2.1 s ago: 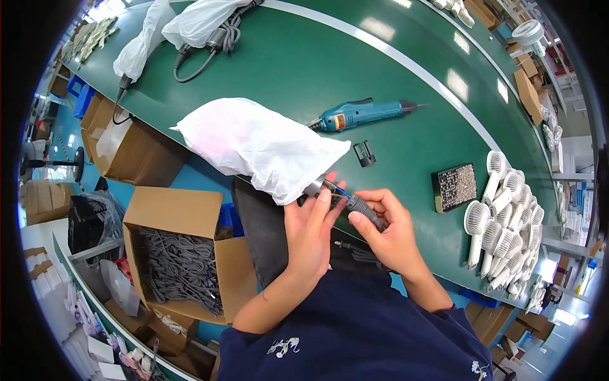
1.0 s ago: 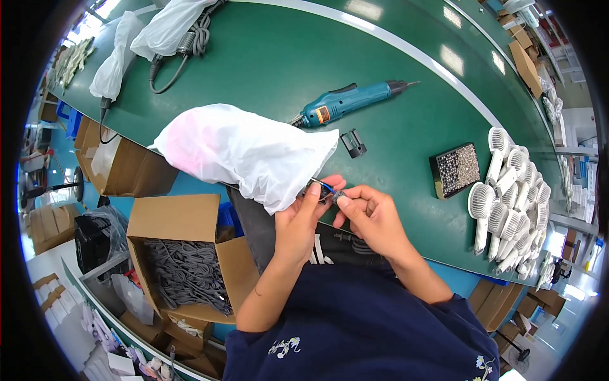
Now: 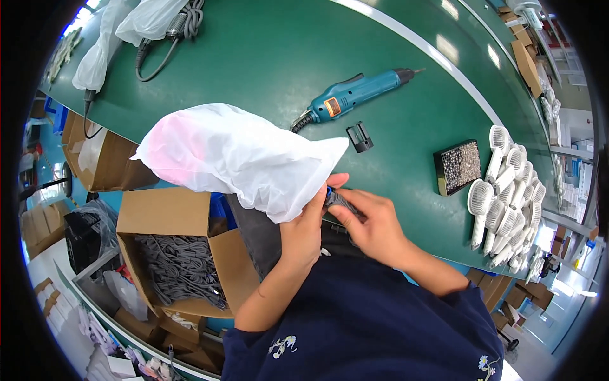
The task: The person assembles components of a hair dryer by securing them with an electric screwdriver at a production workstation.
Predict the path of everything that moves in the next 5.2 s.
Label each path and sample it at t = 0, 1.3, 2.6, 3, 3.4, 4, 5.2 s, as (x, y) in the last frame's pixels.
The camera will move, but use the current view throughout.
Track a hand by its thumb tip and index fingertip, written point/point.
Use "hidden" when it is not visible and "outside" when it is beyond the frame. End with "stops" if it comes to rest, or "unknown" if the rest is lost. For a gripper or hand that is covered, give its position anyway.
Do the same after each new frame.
hair dryer in white bag with gray cord: (243, 160) (236, 161) (239, 156) (236, 161) (236, 188) (236, 160) (251, 301)
small black plastic cover: (359, 137) (359, 137) (320, 191) (317, 200) (315, 209) (313, 205) hidden
left hand: (319, 182)/(327, 168) (329, 183)/(319, 167) (286, 179)/(307, 159) (304, 184)/(312, 167) (305, 209)/(315, 179) (302, 232)/(297, 189) (206, 261)/(231, 264)
right hand: (333, 210)/(335, 195) (369, 162)/(382, 141) (327, 205)/(328, 182) (323, 209)/(326, 186) (314, 229)/(318, 199) (320, 222)/(329, 195) (373, 125)/(377, 121)

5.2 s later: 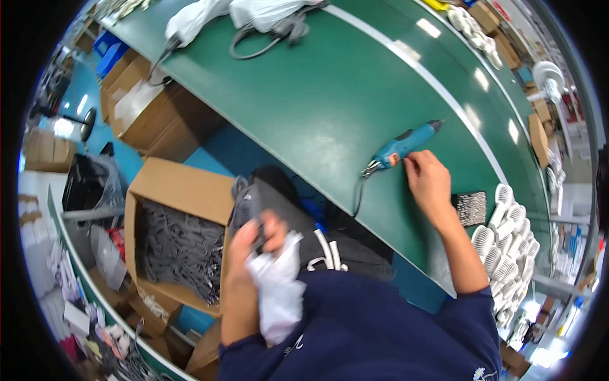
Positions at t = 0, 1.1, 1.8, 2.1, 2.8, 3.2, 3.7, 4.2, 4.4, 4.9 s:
hair dryer in white bag with gray cord: (276, 284) (309, 286) (309, 288) (309, 288) (310, 292) (311, 293) (312, 294) (314, 294) (311, 290) (312, 290)
teal electric screwdriver: (405, 145) (405, 145) (488, 151) (426, 243) (378, 255) (385, 255) (376, 274) (391, 248) (406, 277) (336, 214)
small black plastic cover: hidden (298, 233) (296, 234) (297, 234) (304, 237) (305, 238) (305, 240) (307, 241) (304, 236) (314, 227)
left hand: (244, 233)/(266, 244) (286, 214)/(309, 225) (281, 214)/(303, 227) (283, 213)/(305, 227) (290, 215)/(313, 228) unknown
right hand: (405, 161)/(407, 159) (386, 169)/(386, 147) (502, 184)/(485, 113) (487, 281)/(464, 211) (412, 291)/(357, 245) (412, 283)/(354, 237) (349, 272)/(345, 255) (449, 288)/(359, 227) (449, 319)/(405, 259) (311, 242)/(311, 215)

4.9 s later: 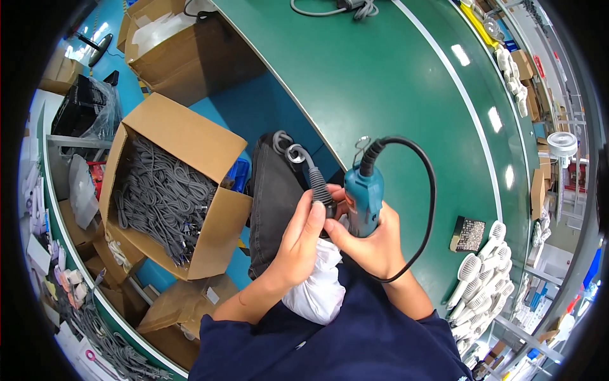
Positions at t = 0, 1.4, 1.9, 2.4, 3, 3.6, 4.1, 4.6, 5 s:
hair dryer in white bag with gray cord: (316, 276) (253, 325) (328, 341) (289, 250) (342, 173) (362, 114) (351, 131) (350, 135) (354, 122)
teal electric screwdriver: (364, 202) (432, 152) (423, 197) stops
small black plastic cover: (329, 209) (445, 144) stops
left hand: (314, 201)/(332, 187) (179, 303)/(231, 279) outside (393, 290)/(356, 291) (404, 239)/(372, 226) (409, 189)/(406, 180) (380, 179)/(387, 179) (385, 206)/(383, 182) (362, 158)/(380, 160)
right hand: (329, 223)/(336, 195) (425, 169)/(442, 149) (487, 329)/(549, 240) (378, 301)/(391, 265) (416, 221)/(434, 192) (387, 226)/(386, 207) (381, 237)/(383, 220) (379, 231)/(385, 226) (386, 228)/(391, 221)

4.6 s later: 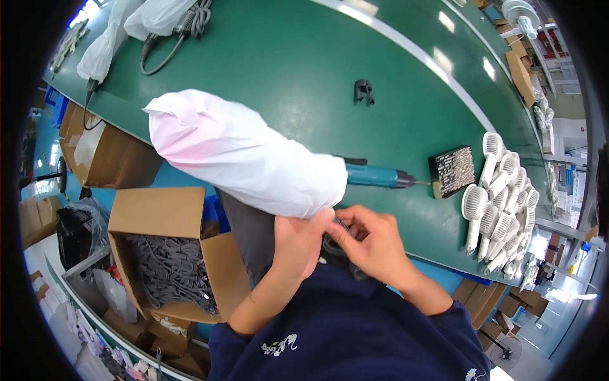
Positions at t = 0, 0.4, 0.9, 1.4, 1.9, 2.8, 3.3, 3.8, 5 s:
hair dryer in white bag with gray cord: (247, 155) (236, 147) (235, 159) (218, 144) (232, 139) (228, 153) (232, 155) (231, 158) (228, 165)
left hand: (318, 204)/(312, 176) (256, 181)/(290, 160) (296, 200)/(277, 165) (217, 161)/(265, 142) (205, 154)/(246, 136) (256, 215)/(275, 198) (307, 202)/(307, 179) (320, 207)/(315, 184) (334, 198)/(339, 194)
right hand: (329, 229)/(337, 218) (327, 229)/(336, 213) (327, 233)/(334, 221) (320, 236)/(330, 222) (351, 222)/(347, 206) (331, 211)/(331, 203) (332, 204)/(339, 207) (330, 203)/(337, 202) (348, 226)/(358, 212)

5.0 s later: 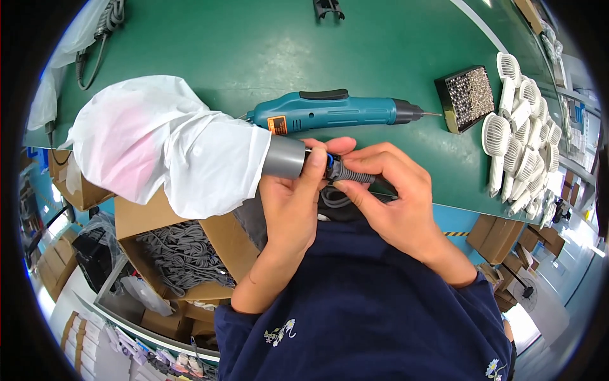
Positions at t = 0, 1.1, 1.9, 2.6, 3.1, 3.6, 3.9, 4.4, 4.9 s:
hair dryer in white bag with gray cord: (176, 148) (182, 147) (183, 149) (187, 150) (182, 148) (186, 152) (191, 158) (194, 166) (200, 165)
small black plastic cover: (328, 9) outside (378, 165) (381, 162) (376, 168) (343, 176) (346, 172) (350, 175) (353, 174)
left hand: (318, 151)/(325, 144) (342, 156)/(316, 138) (351, 164)/(322, 140) (354, 171)/(323, 141) (307, 170)/(320, 135) (271, 166)/(319, 133) (273, 168)/(319, 131) (277, 172)/(325, 134) (279, 171)/(328, 133)
right hand: (344, 183)/(353, 164) (347, 6)/outside (362, 179)/(361, 138) (376, 174)/(364, 136) (372, 193)/(369, 145) (347, 197)/(344, 158) (346, 194)/(348, 155) (347, 196)/(352, 154) (348, 196)/(355, 155)

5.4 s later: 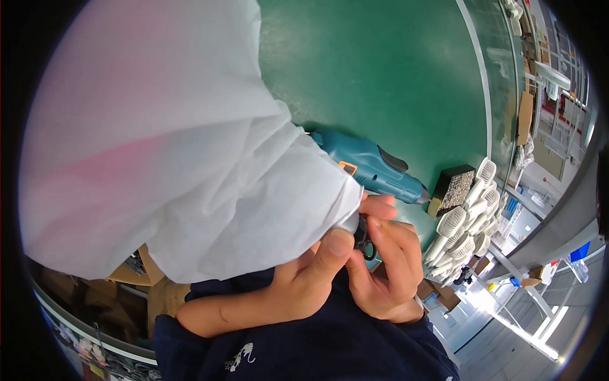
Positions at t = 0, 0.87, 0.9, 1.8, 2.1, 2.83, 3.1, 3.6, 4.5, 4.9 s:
hair dryer in white bag with gray cord: (181, 160) (159, 149) (157, 151) (163, 221) (184, 316) (205, 340) (234, 320) (239, 325) stops
teal electric screwdriver: (371, 169) (371, 169) (371, 169) (371, 169) (371, 169) (398, 150) (511, 280) outside outside outside
small black plastic cover: (363, 235) (330, 233) (330, 235) (329, 270) (298, 268) (223, 258) (200, 253) (205, 260) (216, 264) (211, 264)
left hand: (329, 241)/(364, 193) (339, 237)/(327, 188) (336, 243)/(326, 193) (315, 356)/(350, 312) (290, 335)/(276, 307) (153, 299)/(177, 277) (167, 225)/(213, 240) (171, 229)/(221, 242) (183, 232)/(234, 241) (178, 236)/(227, 241)
right hand: (339, 247)/(369, 219) (323, 250)/(354, 220) (321, 254)/(354, 220) (327, 289)/(353, 267) (289, 319)/(292, 305) (375, 164)/(425, 129) (521, 329)/(541, 243) outside outside outside

